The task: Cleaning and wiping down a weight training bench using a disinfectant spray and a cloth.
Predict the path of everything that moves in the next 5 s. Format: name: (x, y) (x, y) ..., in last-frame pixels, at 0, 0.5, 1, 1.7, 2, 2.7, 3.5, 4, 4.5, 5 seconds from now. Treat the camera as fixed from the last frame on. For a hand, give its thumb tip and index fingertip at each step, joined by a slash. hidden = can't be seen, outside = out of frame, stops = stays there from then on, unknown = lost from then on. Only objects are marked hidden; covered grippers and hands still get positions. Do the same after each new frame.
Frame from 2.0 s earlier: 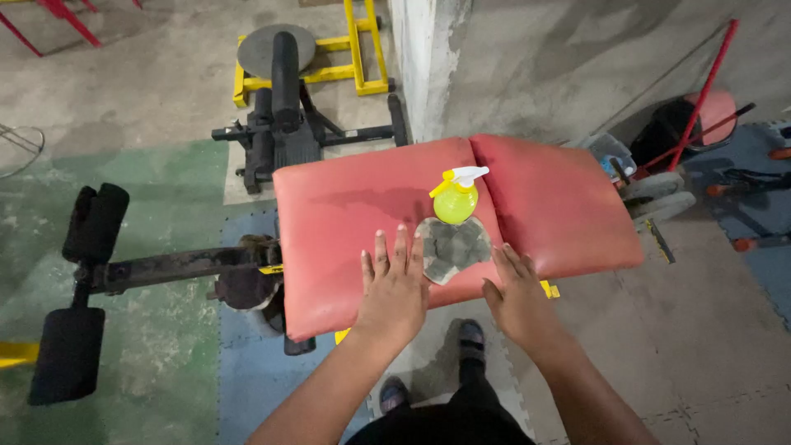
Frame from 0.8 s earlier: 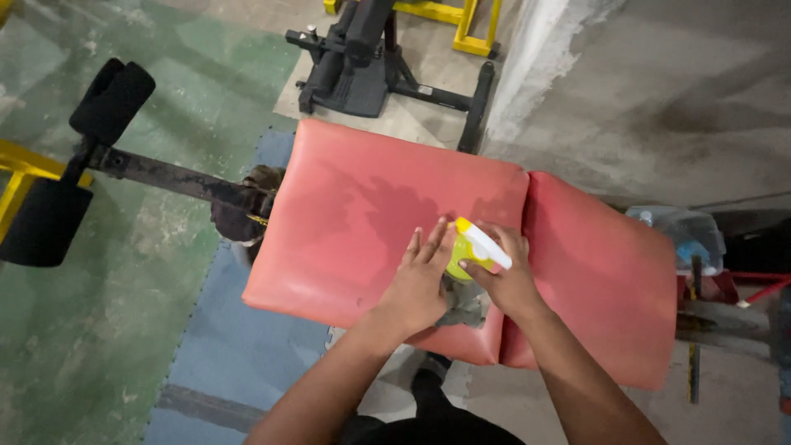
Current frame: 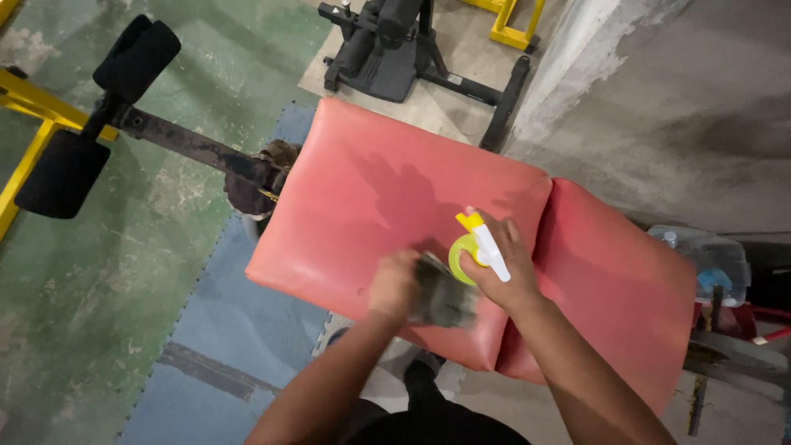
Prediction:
yellow spray bottle with white trigger head: (473, 255) (465, 274) (471, 299) (417, 297) (409, 286) (415, 260) (416, 261) (418, 263) (412, 260) (409, 258)
round gray cleaning cloth: (439, 294) (390, 248) (351, 220) (260, 238) (249, 217) (357, 180) (363, 196) (359, 181) (350, 194) (362, 148)
left hand: (410, 274)/(415, 256) (425, 291)/(408, 246) (352, 230)/(343, 224) (265, 235)/(269, 227) (260, 220)/(256, 212) (393, 226)/(407, 204) (386, 243)/(399, 226) (376, 186)/(377, 189) (387, 249)/(392, 217) (401, 194)/(404, 161)
right hand: (462, 258)/(472, 212) (458, 275)/(456, 234) (463, 313)/(460, 273) (423, 309)/(417, 270) (414, 305)/(412, 263) (429, 272)/(444, 248) (431, 270)/(436, 273) (432, 271)/(437, 268) (426, 272)/(430, 271) (426, 274)/(430, 272)

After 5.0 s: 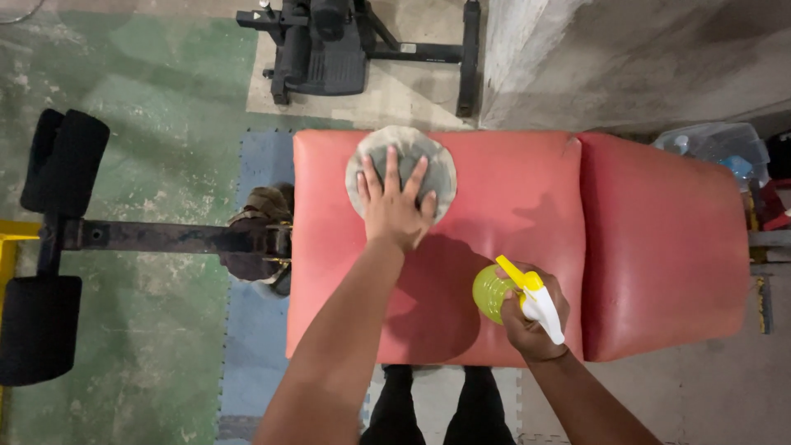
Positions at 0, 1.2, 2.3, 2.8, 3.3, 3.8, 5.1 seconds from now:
yellow spray bottle with white trigger head: (510, 294) (512, 294) (401, 283) (395, 277) (397, 275) (397, 272) (363, 197)
round gray cleaning cloth: (400, 176) (379, 258) (325, 325) (317, 222) (349, 209) (326, 144) (320, 210)
left hand: (435, 199)/(425, 161) (410, 280)/(397, 242) (350, 342)/(334, 313) (337, 232)/(307, 201) (377, 225)/(368, 189) (346, 145)/(322, 116) (356, 217)/(338, 182)
right hand: (508, 288)/(514, 286) (510, 291)/(524, 272) (389, 276)/(394, 277) (389, 263)/(392, 268) (395, 273)/(392, 260) (393, 269)/(386, 256) (355, 183)/(361, 187)

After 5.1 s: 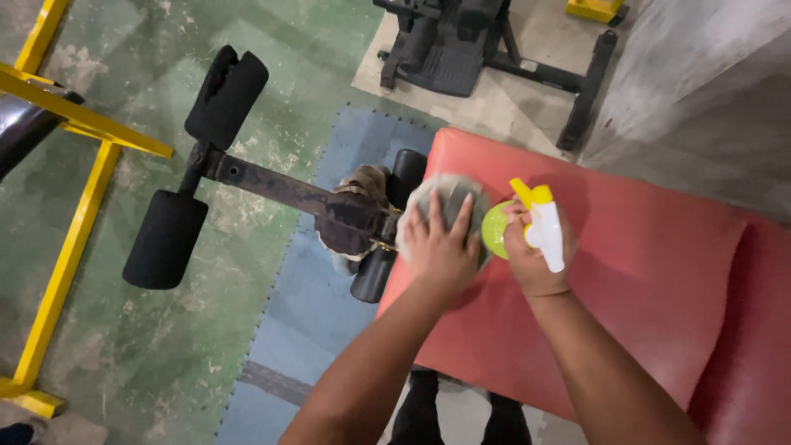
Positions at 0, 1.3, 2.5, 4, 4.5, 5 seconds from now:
yellow spray bottle with white trigger head: (518, 227) (538, 229) (585, 238) (510, 225) (516, 226) (521, 228)
round gray cleaning cloth: (445, 221) (493, 306) (605, 308) (549, 219) (656, 213) (602, 265)
left hand: (481, 238)/(472, 199) (529, 343)/(537, 305) (640, 294)/(581, 196) (533, 223)/(512, 210) (537, 223)/(518, 213) (540, 222)/(525, 211)
right hand: (513, 211)/(521, 218) (534, 209)/(538, 222) (599, 280)/(575, 201) (525, 241)/(527, 203) (624, 185)/(634, 174) (574, 275)/(575, 244)

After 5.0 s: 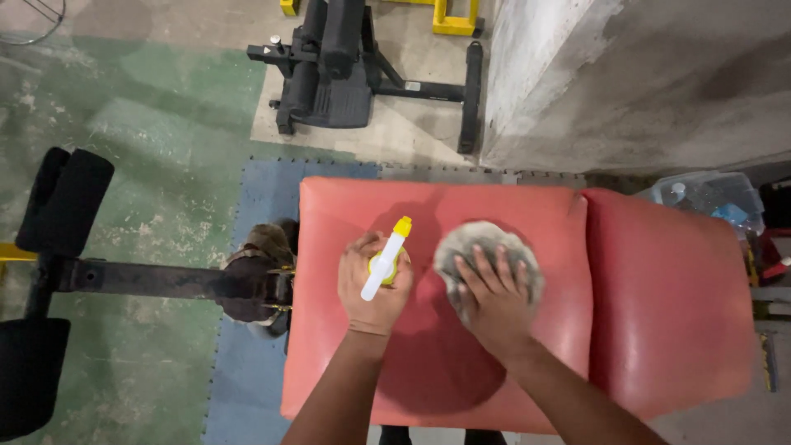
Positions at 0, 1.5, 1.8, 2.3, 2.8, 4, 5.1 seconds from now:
yellow spray bottle with white trigger head: (386, 262) (393, 265) (390, 258) (391, 259) (370, 252) (466, 322) (472, 325)
round gray cleaning cloth: (487, 269) (565, 211) (542, 314) (551, 283) (565, 270) (569, 288) (565, 205)
left hand: (403, 251)/(384, 245) (411, 253)/(382, 239) (408, 252)/(379, 237) (411, 254)/(384, 241) (387, 252)/(368, 237) (478, 319)/(454, 295) (485, 323)/(465, 302)
right hand: (463, 286)/(457, 255) (536, 209)/(547, 190) (507, 330)/(519, 296) (511, 295)/(525, 263) (543, 279)/(565, 249) (537, 313)/(556, 279) (545, 207)/(559, 179)

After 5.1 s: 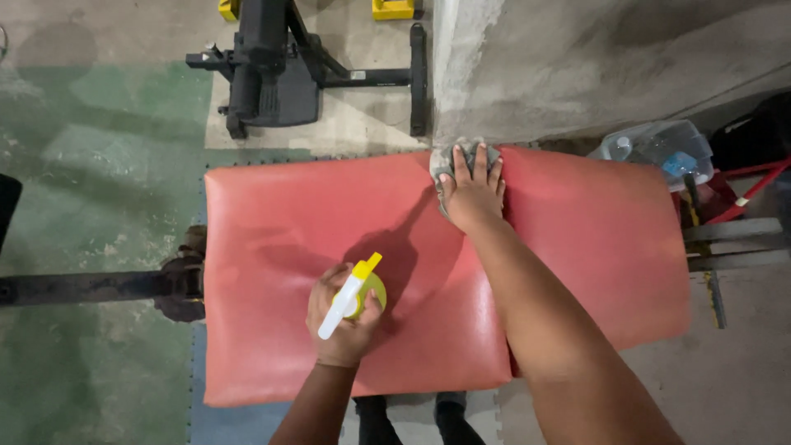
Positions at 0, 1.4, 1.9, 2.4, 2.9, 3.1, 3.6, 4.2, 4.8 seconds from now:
yellow spray bottle with white trigger head: (357, 295) (355, 295) (353, 290) (352, 302) (193, 386) (163, 429) (152, 442) (232, 390) (246, 388)
round gray cleaning cloth: (466, 174) (462, 284) (418, 363) (402, 365) (419, 354) (339, 361) (239, 358) (385, 297) (385, 296)
left hand: (372, 293)/(347, 275) (375, 288)/(349, 275) (369, 291)/(345, 274) (368, 303)/(339, 286) (203, 382)/(187, 372) (173, 421)/(143, 404) (167, 436)/(151, 406) (253, 375)/(231, 365) (272, 396)/(250, 336)
right hand: (446, 178)/(459, 149) (448, 317)/(435, 287) (417, 406)/(389, 396) (403, 403)/(373, 400) (420, 399)/(391, 390) (340, 403)/(308, 398) (230, 410)/(206, 389) (361, 324)/(356, 287) unknown

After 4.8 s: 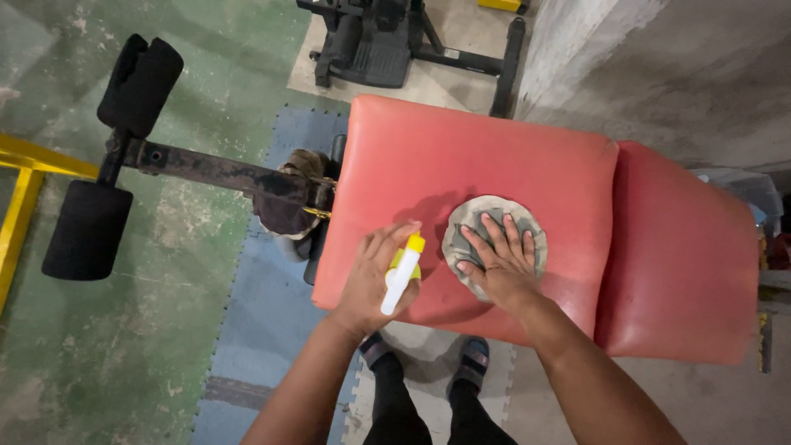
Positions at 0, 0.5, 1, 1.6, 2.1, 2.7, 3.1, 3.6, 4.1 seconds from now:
yellow spray bottle with white trigger head: (403, 272) (364, 319) (318, 343) (292, 348) (287, 337) (270, 327) (288, 300) (298, 284) (268, 258)
round gray cleaning cloth: (494, 245) (495, 244) (494, 243) (470, 247) (343, 261) (360, 195) (352, 273) (364, 203) (377, 165)
left hand: (422, 286)/(421, 226) (359, 342)/(377, 289) (318, 357)/(323, 308) (297, 360)/(295, 308) (287, 361)/(286, 309) (272, 347)/(278, 293) (292, 320)/(289, 265) (300, 305)/(294, 248) (277, 277)/(263, 222)

